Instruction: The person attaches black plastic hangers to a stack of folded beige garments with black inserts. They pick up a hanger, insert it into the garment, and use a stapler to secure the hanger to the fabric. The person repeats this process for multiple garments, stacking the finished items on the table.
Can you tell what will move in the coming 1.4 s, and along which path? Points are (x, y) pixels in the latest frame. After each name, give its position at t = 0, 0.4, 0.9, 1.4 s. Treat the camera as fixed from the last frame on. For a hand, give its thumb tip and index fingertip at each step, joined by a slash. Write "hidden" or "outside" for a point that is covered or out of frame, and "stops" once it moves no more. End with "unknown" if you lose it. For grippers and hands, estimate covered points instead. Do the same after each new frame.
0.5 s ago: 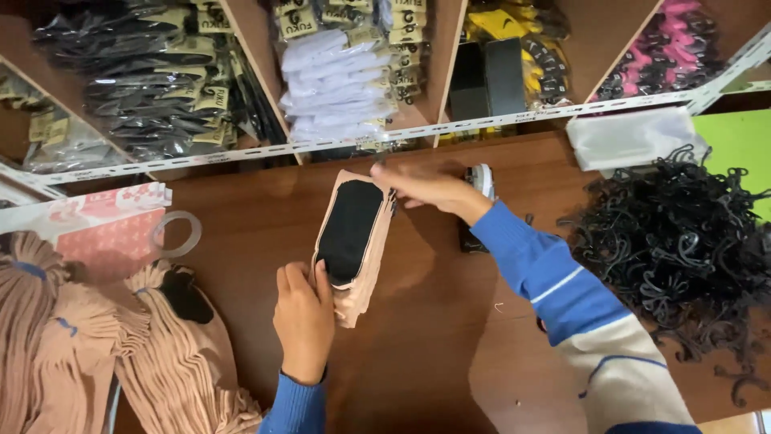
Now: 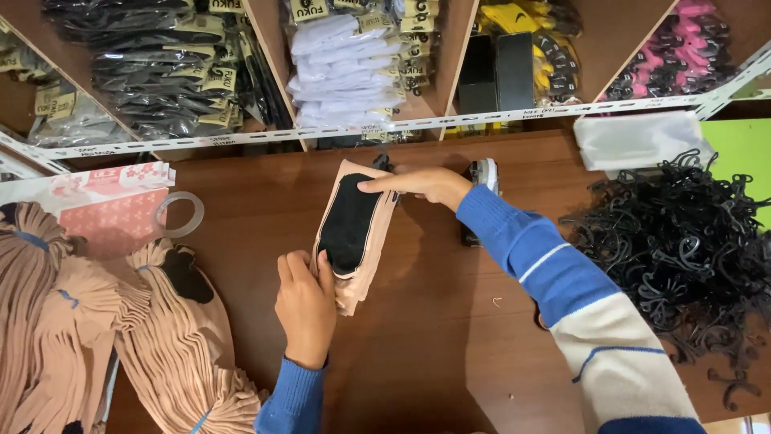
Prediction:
stack of beige socks with black soles: (353, 231) (351, 281) (458, 361) (453, 323)
left hand: (322, 257)/(310, 269) (335, 334)/(294, 304) (457, 415)/(414, 326) (397, 368)/(385, 337)
right hand: (358, 185)/(388, 172) (361, 266)/(373, 207) (459, 325)/(456, 274) (476, 269)/(483, 248)

